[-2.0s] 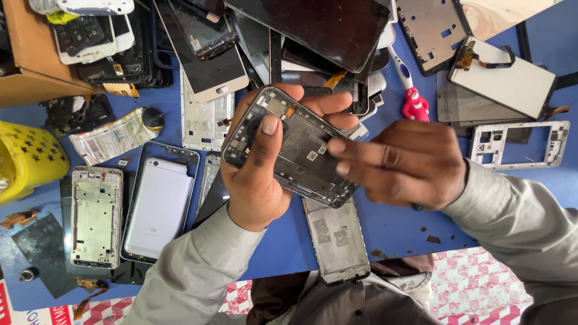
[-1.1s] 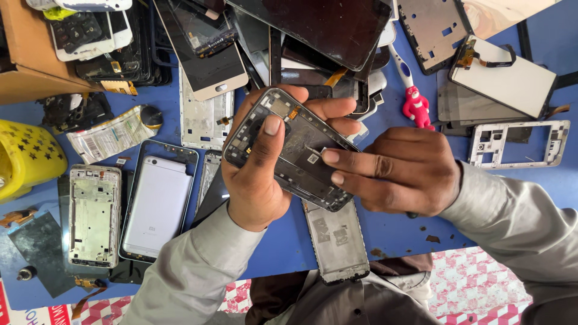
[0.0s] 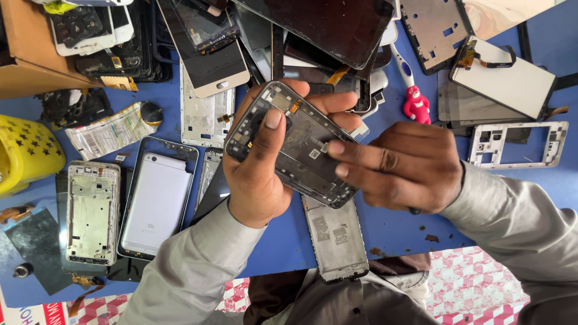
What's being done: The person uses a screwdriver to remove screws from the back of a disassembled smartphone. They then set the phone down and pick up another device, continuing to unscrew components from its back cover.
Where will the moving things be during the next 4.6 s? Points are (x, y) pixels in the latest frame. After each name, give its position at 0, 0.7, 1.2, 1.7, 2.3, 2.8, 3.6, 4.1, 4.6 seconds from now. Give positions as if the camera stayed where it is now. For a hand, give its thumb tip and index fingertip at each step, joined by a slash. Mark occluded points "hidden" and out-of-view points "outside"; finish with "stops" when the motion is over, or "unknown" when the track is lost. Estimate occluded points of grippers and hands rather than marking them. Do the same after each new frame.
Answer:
small screwdriver: (322, 144) (311, 149) (313, 148) (315, 144) (316, 143) (316, 146) (323, 141) stops

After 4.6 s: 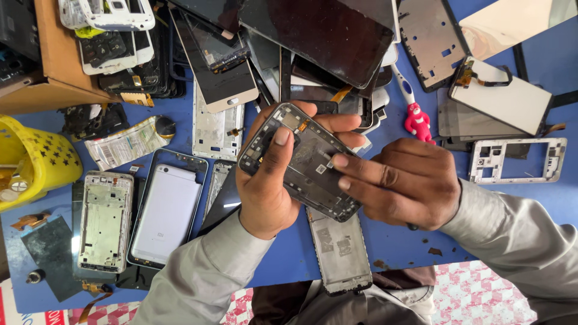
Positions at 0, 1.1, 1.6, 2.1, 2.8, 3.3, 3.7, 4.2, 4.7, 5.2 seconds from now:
small screwdriver: (326, 155) (320, 164) (318, 164) (317, 165) (318, 164) (322, 157) (323, 156) (319, 161) (318, 163) (323, 155)

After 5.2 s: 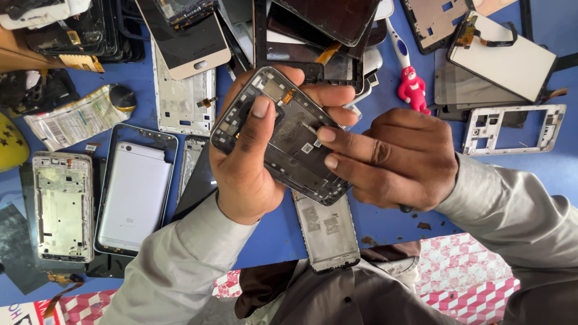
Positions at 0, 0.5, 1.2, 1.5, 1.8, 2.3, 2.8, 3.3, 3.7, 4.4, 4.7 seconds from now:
small screwdriver: (311, 129) (316, 124) (303, 141) (306, 140) (313, 126) (311, 128) (308, 136) (305, 138) (314, 124) stops
right hand: (354, 159)/(341, 152) (355, 156)/(340, 151) (349, 164)/(338, 159) (344, 165)/(334, 159) (353, 160)/(339, 155) (357, 156)/(341, 154) (353, 161)/(339, 160) (352, 159)/(339, 160) (355, 156)/(339, 153) stops

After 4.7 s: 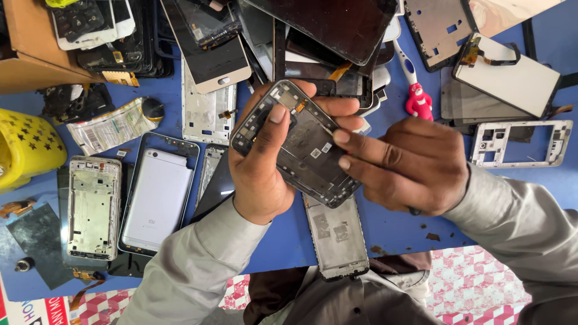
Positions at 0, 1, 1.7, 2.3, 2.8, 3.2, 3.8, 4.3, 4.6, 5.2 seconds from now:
small screwdriver: (328, 131) (328, 130) (322, 141) (322, 137) (323, 138) (325, 136) (315, 150) (318, 147) (314, 151) (326, 136)

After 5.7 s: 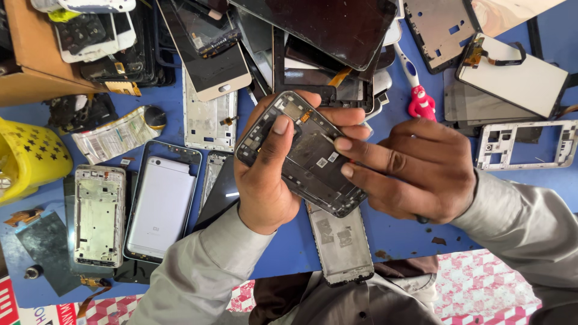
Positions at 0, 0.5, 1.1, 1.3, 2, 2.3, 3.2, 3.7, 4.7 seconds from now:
small screwdriver: (329, 138) (323, 144) (321, 143) (322, 142) (316, 156) (318, 153) (326, 140) (325, 138) (321, 146)

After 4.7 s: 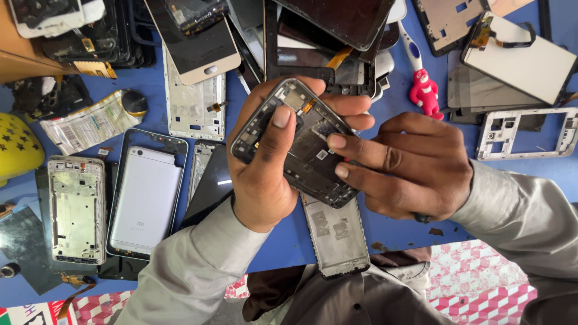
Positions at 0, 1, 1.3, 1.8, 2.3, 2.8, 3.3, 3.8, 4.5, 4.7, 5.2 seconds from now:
small screwdriver: (321, 135) (326, 131) (329, 125) (327, 124) (327, 120) (330, 125) (325, 128) (325, 132) (324, 134) (320, 139) (318, 140)

